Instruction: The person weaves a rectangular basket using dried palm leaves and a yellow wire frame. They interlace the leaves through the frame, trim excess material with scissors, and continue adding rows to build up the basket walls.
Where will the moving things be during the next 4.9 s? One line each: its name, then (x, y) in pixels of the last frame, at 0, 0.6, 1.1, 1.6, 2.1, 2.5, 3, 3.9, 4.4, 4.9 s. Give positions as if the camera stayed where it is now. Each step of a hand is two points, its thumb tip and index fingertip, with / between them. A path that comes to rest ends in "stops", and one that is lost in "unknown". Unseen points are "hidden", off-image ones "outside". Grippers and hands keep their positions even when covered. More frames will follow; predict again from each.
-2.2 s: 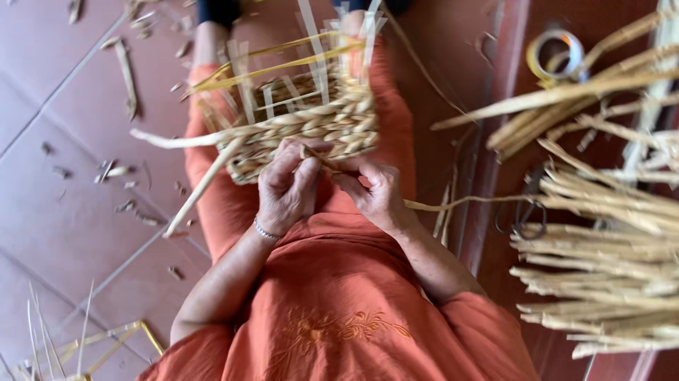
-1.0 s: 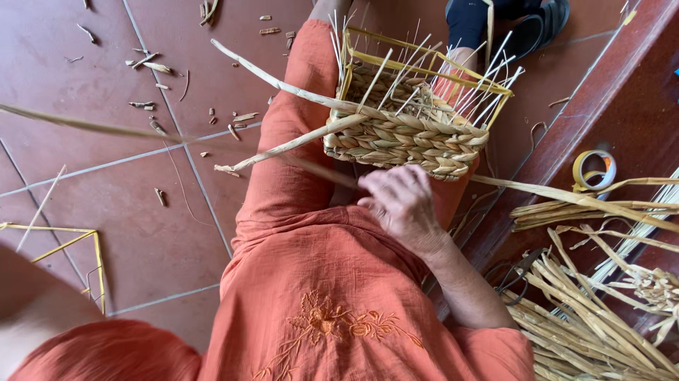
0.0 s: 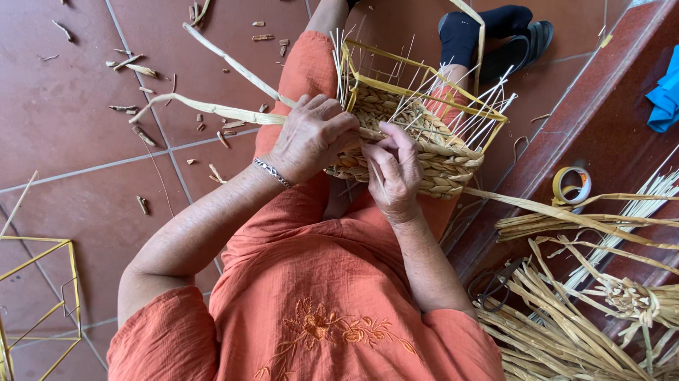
long dried palm leaf strand: (236, 113) (236, 118) (220, 122) (293, 175) (330, 151) (297, 161) (285, 165) (285, 165) (217, 133) (225, 47)
left hand: (355, 142)/(348, 129) (316, 161)/(312, 147) (324, 130)/(332, 113) (348, 108)/(360, 99) (365, 80)/(354, 83) (343, 97)/(353, 86) (314, 100)/(323, 94) (197, 68)/(243, 79) (310, 132)/(308, 123) (289, 91)/(287, 73)
right hand: (365, 148)/(370, 144) (364, 114)/(366, 103) (355, 120)/(360, 112) (360, 115)/(363, 103) (366, 118)/(373, 99) (335, 122)/(349, 116) (430, 145)/(429, 140) (390, 159)/(388, 147) (352, 122)/(349, 116) (345, 110)/(359, 110)

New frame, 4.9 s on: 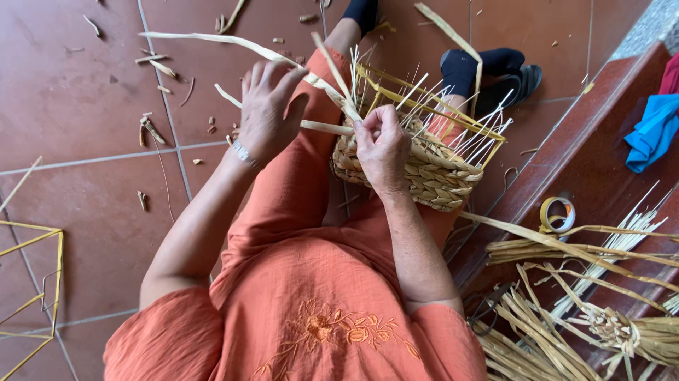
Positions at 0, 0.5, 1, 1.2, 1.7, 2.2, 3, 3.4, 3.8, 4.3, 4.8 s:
rectangular woven basket with yellow wire frame: (416, 143) (369, 78) (374, 121) (385, 120) (375, 120) (368, 116) (382, 116) (378, 115) (379, 115) (383, 114) (377, 115)
long dried palm leaf strand: (260, 51) (307, 15) (300, 101) (330, 100) (349, 89) (353, 91) (354, 95) (323, 149) (338, 136) (341, 132) (325, 158)
left hand: (308, 99)/(309, 82) (266, 68)/(244, 38) (301, 135)/(281, 98) (308, 130)/(293, 98) (406, 161)/(415, 154) (435, 140)/(432, 128) (400, 133)/(412, 109) (382, 144)/(373, 138) (395, 189)/(435, 153) (406, 115)/(416, 105) (433, 132)/(437, 135)
right hand: (357, 122)/(370, 123) (483, 108)/(509, 113) (459, 151)/(461, 137) (461, 154)/(464, 143) (454, 143)/(460, 138) (456, 147)/(459, 141) (449, 150)/(453, 143) (459, 138)/(459, 142) (455, 133)/(459, 125) (450, 146)/(453, 135) (454, 140)/(456, 134)

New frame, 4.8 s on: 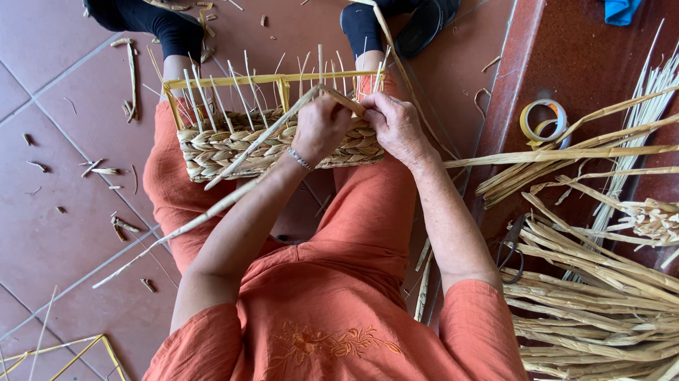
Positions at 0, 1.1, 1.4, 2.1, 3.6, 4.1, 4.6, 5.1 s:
long dried palm leaf strand: (225, 202) (282, 199) (311, 173) (212, 159) (202, 178) (200, 179) (217, 184) (252, 226)
left hand: (346, 110)/(353, 110) (258, 129)/(244, 126) (298, 183)/(291, 158) (326, 144)/(332, 125) (283, 140)/(273, 126) (269, 136)/(275, 122) (323, 104)/(318, 104) (303, 138)/(299, 120)
right hand: (367, 109)/(364, 103) (355, 104)/(364, 95) (355, 103)/(346, 101) (349, 118)/(348, 111) (336, 111)/(345, 104) (336, 127)/(329, 116) (341, 115)/(336, 106) (329, 119)/(322, 118)

